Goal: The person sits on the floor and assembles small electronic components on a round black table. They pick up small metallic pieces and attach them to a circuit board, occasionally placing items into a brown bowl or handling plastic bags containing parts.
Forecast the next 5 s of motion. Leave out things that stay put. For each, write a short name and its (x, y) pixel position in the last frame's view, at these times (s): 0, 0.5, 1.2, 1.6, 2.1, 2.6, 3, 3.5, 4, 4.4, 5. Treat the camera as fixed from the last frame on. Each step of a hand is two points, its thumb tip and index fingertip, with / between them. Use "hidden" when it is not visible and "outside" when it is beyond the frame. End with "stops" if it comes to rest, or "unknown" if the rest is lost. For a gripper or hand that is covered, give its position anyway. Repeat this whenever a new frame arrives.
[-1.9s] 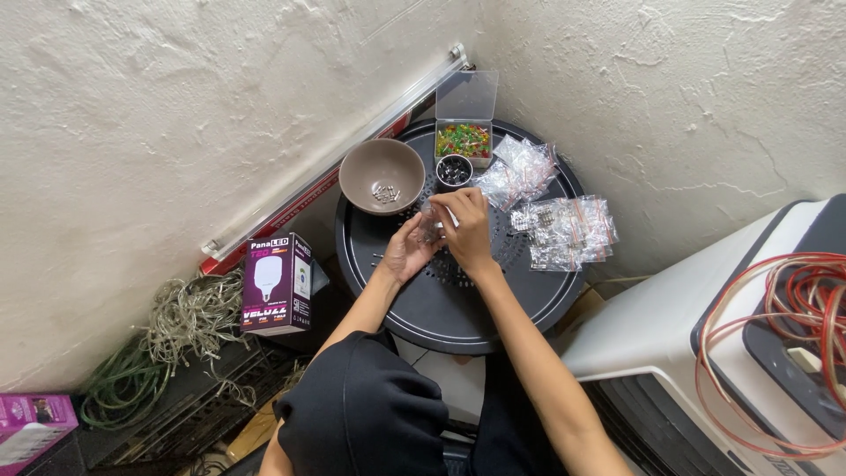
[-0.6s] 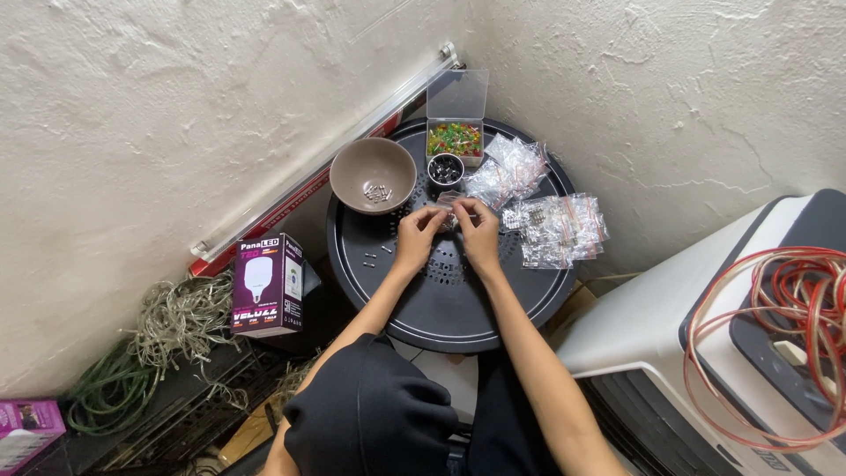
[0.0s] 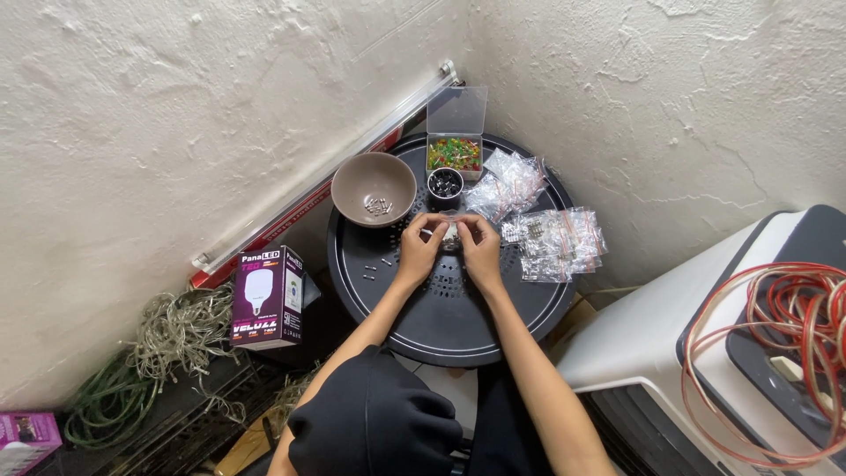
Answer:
small clear plastic bag of fuses: (449, 234) (450, 234) (453, 231) (448, 230) (448, 236) (449, 234) (448, 238) (463, 228) (562, 229) (565, 231) hidden
left hand: (450, 223)/(450, 221) (445, 218)/(449, 216) (456, 228)/(453, 225) (447, 218)/(451, 222) (447, 220)/(453, 219) (447, 223)/(454, 221) (448, 224)/(450, 222) (462, 224)/(457, 216) (536, 232)/(536, 214) (538, 236)/(548, 220) (371, 186)/(367, 164)
right hand: (455, 222)/(452, 219) (456, 219)/(456, 217) (458, 215)/(457, 214) (454, 221)/(455, 218) (453, 221)/(453, 216) (459, 219)/(460, 219) (451, 221)/(453, 219) (476, 215)/(475, 214) (583, 226)/(591, 224) (578, 235)/(598, 232) (436, 216)/(434, 209)

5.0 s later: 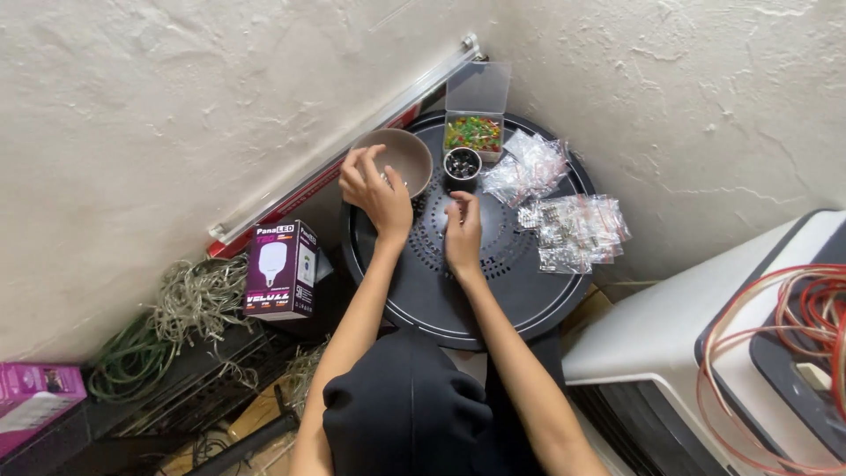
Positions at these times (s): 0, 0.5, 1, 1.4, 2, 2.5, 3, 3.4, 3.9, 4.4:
brown bowl: (395, 163) (394, 172) (388, 190) (384, 192) (391, 176) (396, 172) (396, 162) stops
bunch of small metal-capped glass fuses: (392, 188) (392, 190) (381, 215) (378, 235) (380, 250) stops
left hand: (388, 168)/(385, 146) (364, 196)/(346, 164) (362, 175)/(356, 165) (360, 170)/(359, 169) (365, 184)/(354, 163) (373, 192)/(360, 161) (328, 181)/(326, 181) (376, 217)/(376, 218) (380, 242)/(382, 236) (379, 245)/(379, 238)
right hand: (453, 203)/(452, 195) (401, 197)/(414, 187) (391, 218)/(413, 180) (391, 219)/(412, 179) (388, 210)/(420, 175) (408, 211)/(431, 183) (403, 291)/(396, 235) (405, 313)/(403, 304) (387, 264)/(389, 261) (395, 247)/(397, 242)

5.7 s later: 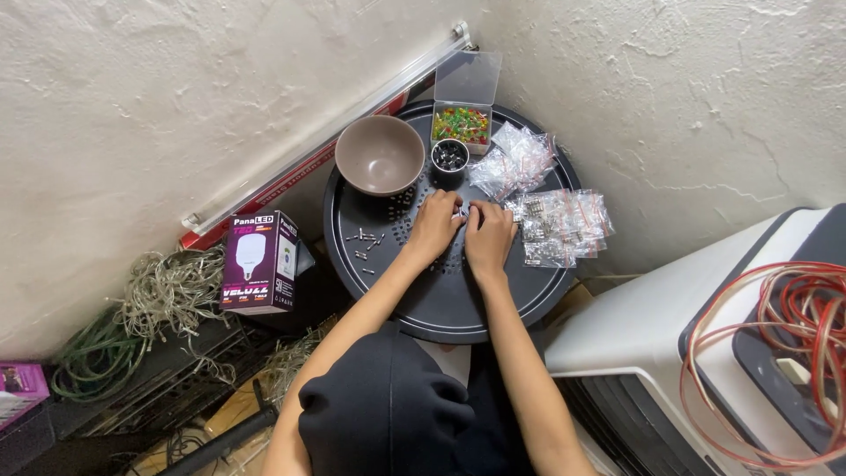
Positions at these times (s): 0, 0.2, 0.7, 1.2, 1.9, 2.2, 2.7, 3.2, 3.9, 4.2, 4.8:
left hand: (462, 221)/(458, 206) (462, 221)/(460, 206) (463, 219)/(463, 207) (461, 218)/(460, 207) (462, 220)/(463, 209) (462, 220)/(461, 206) (398, 232)/(400, 228) (387, 238)/(379, 226) (439, 223)/(428, 226) (438, 228)/(436, 219) (449, 226)/(449, 214)
right hand: (472, 208)/(470, 206) (471, 218)/(468, 207) (470, 219)/(466, 204) (465, 222)/(466, 207) (465, 222)/(466, 208) (465, 222)/(465, 207) (412, 244)/(409, 238) (411, 246)/(411, 243) (446, 219)/(453, 220) (467, 222)/(466, 214) (463, 228)/(460, 213)

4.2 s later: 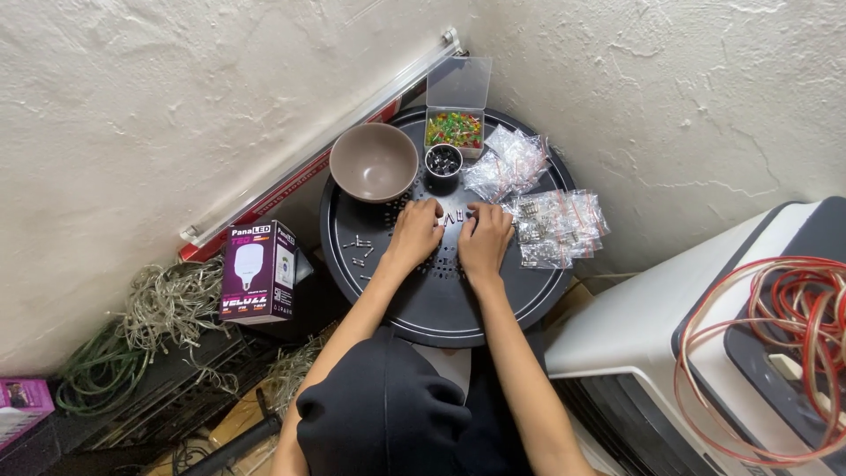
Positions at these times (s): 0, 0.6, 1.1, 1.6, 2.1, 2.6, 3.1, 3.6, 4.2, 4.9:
left hand: (440, 227)/(438, 217) (451, 224)/(451, 212) (454, 224)/(455, 211) (456, 224)/(455, 211) (453, 226)/(455, 210) (422, 237)/(425, 231) (366, 243)/(365, 239) (361, 248)/(361, 245) (411, 228)/(404, 222) (439, 227)/(437, 213)
right hand: (470, 220)/(468, 212) (465, 225)/(462, 210) (462, 225)/(461, 210) (461, 225)/(461, 213) (463, 227)/(463, 212) (451, 222)/(446, 212) (373, 253)/(369, 251) (375, 253)/(374, 252) (433, 225)/(434, 224) (477, 223)/(475, 205)

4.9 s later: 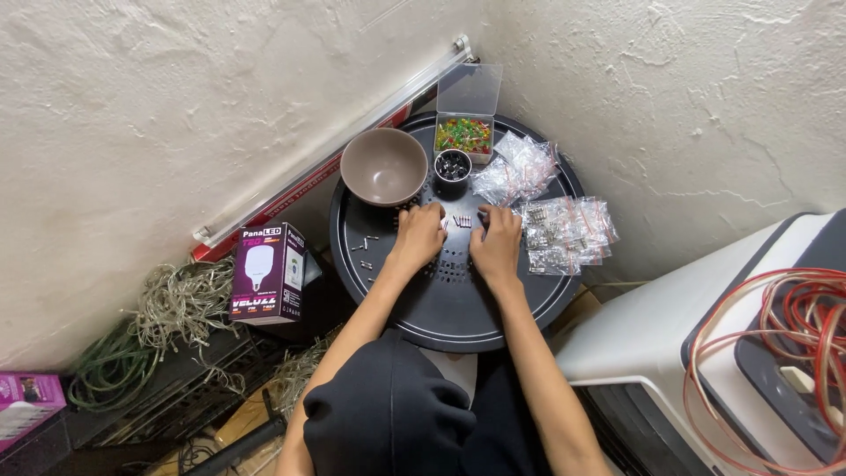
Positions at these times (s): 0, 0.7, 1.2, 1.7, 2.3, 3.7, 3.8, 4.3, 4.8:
left hand: (443, 232)/(441, 218) (457, 229)/(456, 215) stops

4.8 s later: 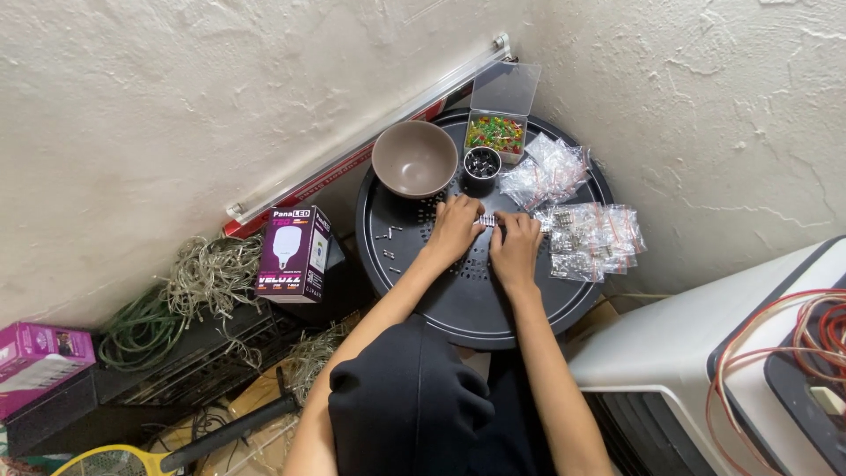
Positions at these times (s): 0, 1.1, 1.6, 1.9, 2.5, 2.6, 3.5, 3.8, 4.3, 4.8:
bunch of small metal-capped glass fuses: (486, 221) (486, 221) (461, 229) (484, 218) stops
left hand: (482, 228)/(481, 214) (483, 228)/(485, 211) (416, 235)/(419, 228) (390, 235)/(391, 223) (411, 232)/(405, 226) (417, 232)/(412, 225) (472, 229)/(471, 215) (478, 227)/(477, 213) stops
right hand: (496, 229)/(495, 215) (494, 229)/(493, 217) (452, 224)/(447, 218) (396, 228)/(401, 226) (427, 227)/(431, 229) (439, 227)/(443, 229) (500, 234)/(502, 216) stops

